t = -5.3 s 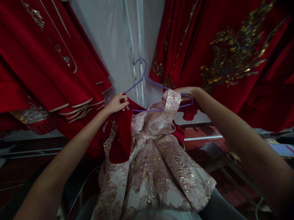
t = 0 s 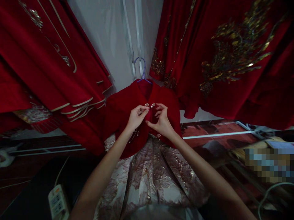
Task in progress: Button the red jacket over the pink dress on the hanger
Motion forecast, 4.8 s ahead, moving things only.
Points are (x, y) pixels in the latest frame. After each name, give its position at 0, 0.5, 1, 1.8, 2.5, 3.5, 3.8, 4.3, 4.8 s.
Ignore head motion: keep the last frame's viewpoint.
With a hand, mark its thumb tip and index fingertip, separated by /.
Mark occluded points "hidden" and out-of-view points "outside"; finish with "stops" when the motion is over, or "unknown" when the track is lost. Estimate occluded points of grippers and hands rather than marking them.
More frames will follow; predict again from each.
red jacket: (143, 116) (143, 109) (143, 112) (142, 113) stops
left hand: (148, 110)/(148, 109) (148, 111)/(149, 109) (135, 121)/(134, 118) (136, 121)/(134, 118) (134, 125)/(134, 122) (144, 135)/(142, 134) (143, 135)/(142, 134) (141, 132)/(141, 133) (143, 136)/(143, 134)
right hand: (148, 122)/(157, 105) (164, 119)/(167, 115) (140, 122)/(139, 117) (138, 120)/(135, 117) (143, 124)/(144, 121) (152, 135)/(151, 133) (149, 136)/(149, 134) (145, 133)/(144, 132) (146, 133)/(144, 132)

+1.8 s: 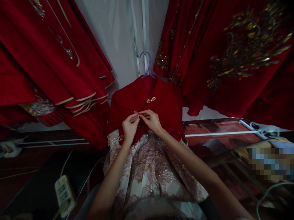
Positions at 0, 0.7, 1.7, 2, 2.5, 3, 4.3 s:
left hand: (139, 117)/(138, 114) (137, 121)/(137, 118) (146, 131)/(145, 130) (145, 131)/(144, 130) (144, 128)/(144, 129) (146, 132)/(145, 130) (147, 130)/(146, 130)
right hand: (142, 115)/(139, 113) (147, 121)/(147, 117) (155, 132)/(154, 129) (152, 132)/(152, 130) (148, 129)/(147, 128) stops

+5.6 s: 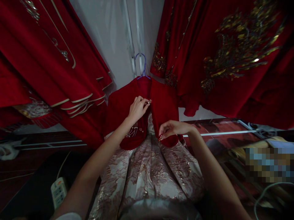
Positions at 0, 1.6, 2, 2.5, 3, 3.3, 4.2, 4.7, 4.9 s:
red jacket: (143, 112) (110, 121) (111, 135) stops
pink brocade dress: (151, 162) (151, 162) (149, 151) (149, 152) (150, 160) (150, 161) (150, 158) stops
right hand: (164, 139)/(160, 136) (173, 88)/(172, 94) (178, 92)/(176, 93) (180, 92)/(180, 94) (168, 112)/(168, 115) (170, 111)/(170, 113) (187, 100)/(186, 100) (182, 95)/(180, 96) (167, 89)/(168, 91)

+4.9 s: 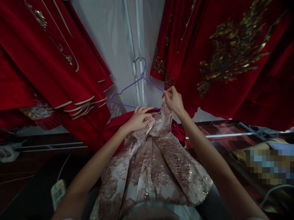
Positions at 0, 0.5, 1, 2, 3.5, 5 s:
red jacket: (114, 128) (114, 128) (114, 128) (114, 128) (104, 120) (130, 111)
left hand: (153, 120)/(152, 121) (104, 104)/(105, 105) (103, 103)/(105, 104) (118, 92)/(120, 95) (119, 84)/(117, 87) (128, 100)/(123, 103)
right hand: (167, 92)/(167, 93) (168, 89)/(170, 92) (168, 88)/(171, 91) (169, 88)/(172, 92) (168, 88)/(172, 92) (182, 88)/(182, 85)

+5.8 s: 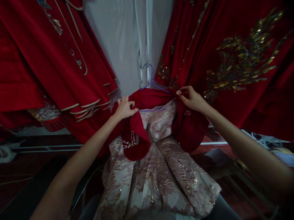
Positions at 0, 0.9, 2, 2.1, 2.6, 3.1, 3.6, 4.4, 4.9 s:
red jacket: (138, 116) (152, 108) (151, 115) (151, 116) (151, 119) (151, 119) (150, 119) (148, 117) (148, 117)
left hand: (137, 109)/(133, 109) (150, 112)/(149, 107) (153, 113)/(152, 115) (152, 114)/(152, 114) (153, 116)/(154, 116) (154, 114)/(153, 117) (155, 113)/(155, 113) (152, 119)/(158, 117) (148, 126)/(149, 123)
right hand: (178, 97)/(180, 90) (153, 105)/(152, 101) (155, 111)/(152, 107) (154, 110)/(151, 107) (156, 113)/(153, 107) (155, 112)/(152, 106) (154, 111)/(151, 107) (166, 126)/(163, 123) (149, 131)/(151, 125)

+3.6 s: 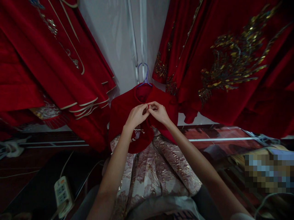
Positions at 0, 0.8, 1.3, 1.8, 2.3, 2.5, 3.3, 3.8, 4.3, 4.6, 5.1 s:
left hand: (149, 111)/(149, 112) (146, 117)/(154, 115) (143, 124)/(145, 121) (137, 122)/(136, 119) (137, 120)/(137, 117) (137, 120)/(137, 117) (137, 121)/(137, 119) (142, 137)/(145, 132) (143, 133)/(143, 134) stops
right hand: (148, 109)/(146, 105) (160, 124)/(158, 120) (144, 129)/(146, 123) (147, 131)/(150, 126) (140, 122)/(141, 118) (139, 121)/(138, 117) (139, 118)/(138, 117) (155, 132)/(154, 130) (150, 134)/(152, 133) (145, 132)/(147, 132) (145, 132)/(145, 132)

